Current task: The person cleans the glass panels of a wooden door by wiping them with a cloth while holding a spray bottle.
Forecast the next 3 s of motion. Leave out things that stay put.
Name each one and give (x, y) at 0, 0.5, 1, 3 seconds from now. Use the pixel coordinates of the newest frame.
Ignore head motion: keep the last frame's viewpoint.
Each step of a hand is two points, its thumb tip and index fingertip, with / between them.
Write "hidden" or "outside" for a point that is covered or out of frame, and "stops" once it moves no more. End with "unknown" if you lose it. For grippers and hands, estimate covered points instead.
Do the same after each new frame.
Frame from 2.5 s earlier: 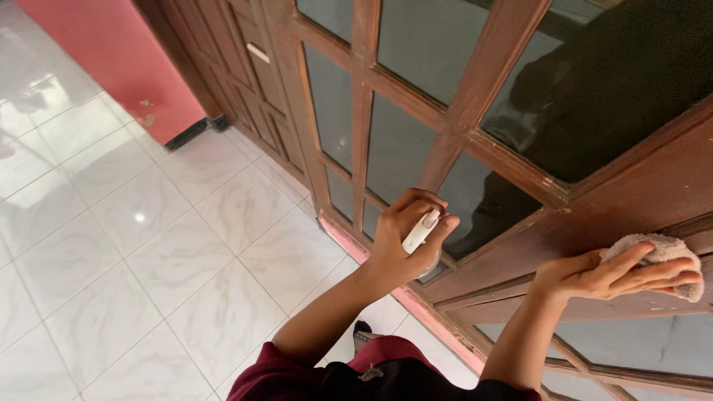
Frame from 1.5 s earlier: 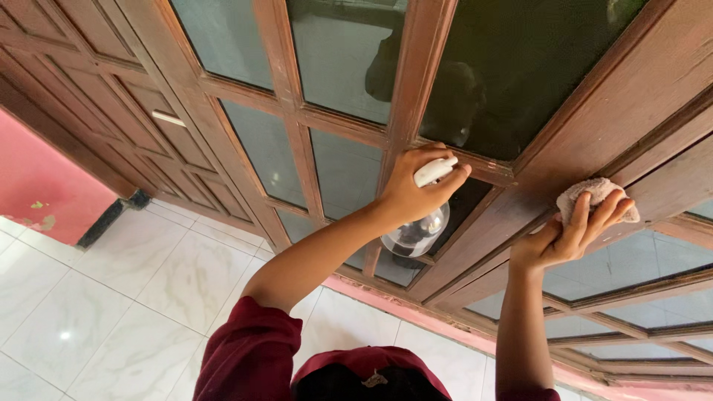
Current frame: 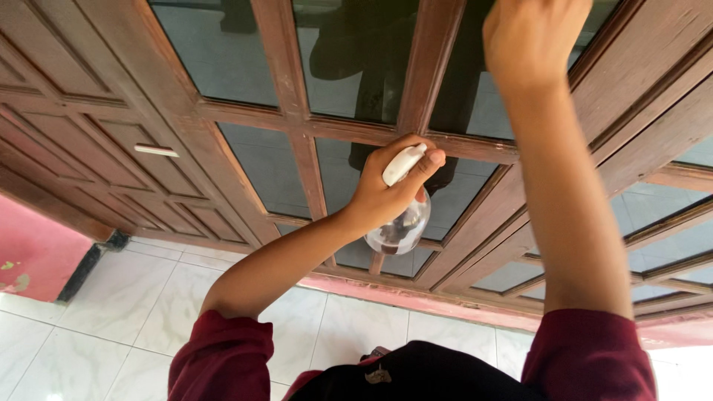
clear spray bottle with white nozzle: (400, 206) (413, 194) (403, 181) (409, 194)
left hand: (440, 157)/(439, 165) (459, 150)/(461, 158) (434, 137)/(439, 143) (442, 153)/(444, 159)

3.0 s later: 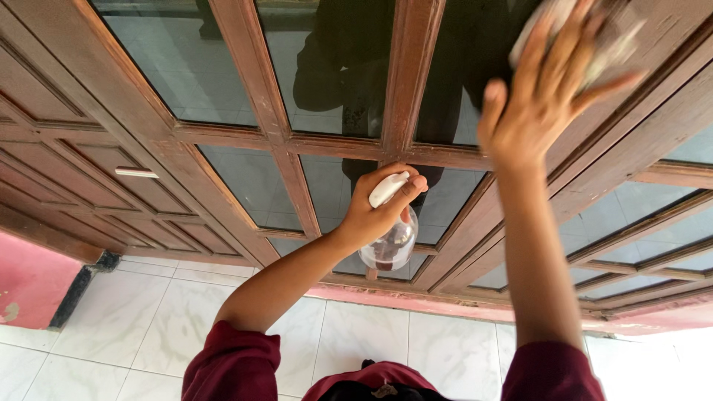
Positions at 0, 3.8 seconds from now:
clear spray bottle with white nozzle: (389, 225) (325, 221)
left hand: (419, 183)/(423, 187) (344, 179)/(353, 186)
right hand: (502, 77)/(546, 15) (420, 18)/outside

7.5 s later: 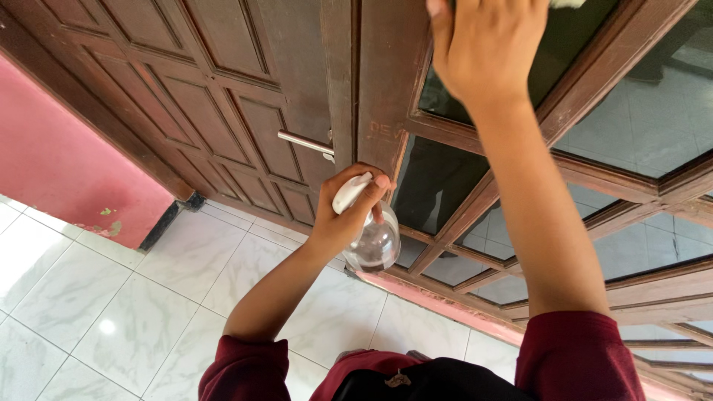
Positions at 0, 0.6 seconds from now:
clear spray bottle with white nozzle: (368, 225) (387, 234)
pale pink cloth: (563, 3) (462, 119)
left hand: (380, 181)/(386, 188) (402, 191)/(407, 199)
right hand: (453, 8)/outside (437, 141)/(426, 117)

